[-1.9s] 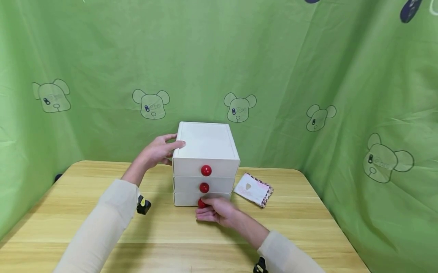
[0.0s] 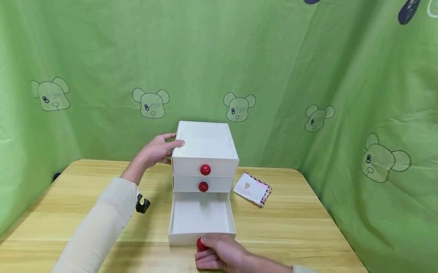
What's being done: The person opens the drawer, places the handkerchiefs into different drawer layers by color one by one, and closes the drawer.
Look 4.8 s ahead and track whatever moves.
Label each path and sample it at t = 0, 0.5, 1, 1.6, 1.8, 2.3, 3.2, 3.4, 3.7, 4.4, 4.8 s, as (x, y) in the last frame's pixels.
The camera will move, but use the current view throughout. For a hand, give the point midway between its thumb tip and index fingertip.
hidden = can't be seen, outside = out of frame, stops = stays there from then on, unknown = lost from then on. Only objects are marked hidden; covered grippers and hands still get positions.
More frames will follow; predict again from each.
right hand: (210, 241) (211, 249) (212, 250) (240, 257) (249, 250) (249, 230) (247, 226) (250, 212) (260, 191) (277, 181) (278, 185)

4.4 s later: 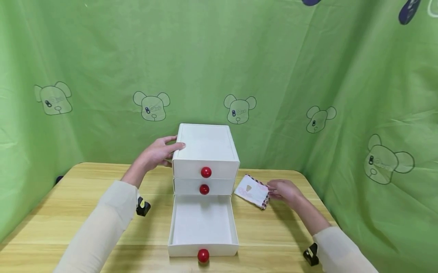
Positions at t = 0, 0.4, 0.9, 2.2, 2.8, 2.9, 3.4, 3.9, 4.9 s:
right hand: (279, 183) (279, 187) (276, 193) (277, 199) (279, 196) (280, 195) (279, 192) stops

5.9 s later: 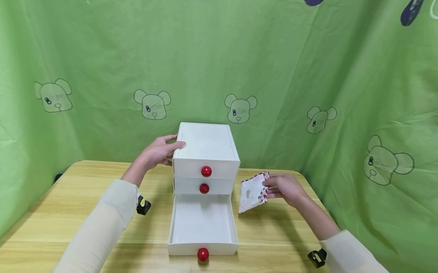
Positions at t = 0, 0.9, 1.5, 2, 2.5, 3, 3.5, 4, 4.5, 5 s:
folded white and checkered handkerchiefs: (253, 193) (241, 202) (220, 208) (206, 214) (201, 216) (199, 218) (200, 219) (201, 220) (202, 215) (202, 215)
right hand: (273, 181) (257, 186) (239, 194) (224, 201) (221, 202) (223, 206) (225, 203) (229, 202) (226, 209) (220, 241)

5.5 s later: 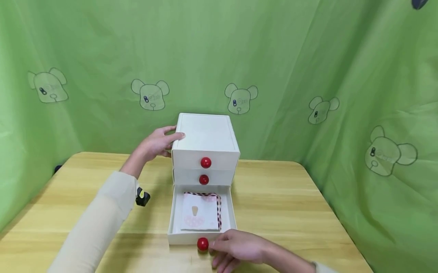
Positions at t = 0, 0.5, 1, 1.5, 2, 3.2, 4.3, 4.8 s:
white drawer with red knob: (203, 235) (203, 234) (202, 234) (202, 233) (201, 231) (201, 214) (201, 194) (199, 190)
right hand: (221, 248) (214, 247) (211, 245) (211, 244) (210, 242) (210, 223) (211, 200) (211, 196)

